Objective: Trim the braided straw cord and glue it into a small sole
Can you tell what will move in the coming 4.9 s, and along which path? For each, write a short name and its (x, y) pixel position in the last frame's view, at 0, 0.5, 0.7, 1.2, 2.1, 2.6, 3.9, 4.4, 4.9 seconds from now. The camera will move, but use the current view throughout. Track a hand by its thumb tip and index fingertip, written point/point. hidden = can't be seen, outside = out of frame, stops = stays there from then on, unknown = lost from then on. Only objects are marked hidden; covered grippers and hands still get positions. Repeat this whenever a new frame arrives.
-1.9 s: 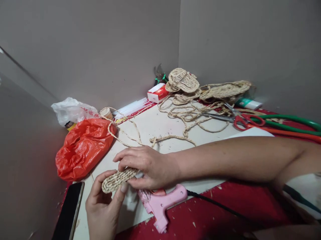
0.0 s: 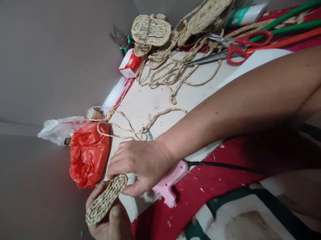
small woven straw sole: (106, 199) (107, 201) (106, 202) (104, 202) (106, 200) (99, 203) (110, 211) (121, 198) (116, 170)
braided straw cord: (153, 120) (151, 122) (152, 121) (152, 122) (152, 121) (151, 122) (158, 128) (164, 131) (161, 134)
left hand: (114, 200)/(99, 191) (115, 195)/(105, 192) (115, 195)/(105, 193) (111, 195)/(104, 194) (115, 193)/(104, 187) (109, 194)/(101, 191) (117, 190)/(107, 199) (124, 186)/(110, 195) (124, 185)/(104, 179)
right hand: (125, 190)/(113, 182) (126, 195)/(110, 186) (126, 196)/(114, 187) (124, 192)/(116, 185) (125, 192)/(118, 184) (122, 191)/(110, 177) (116, 182)/(131, 182) (118, 183)/(132, 180) (112, 166)/(116, 171)

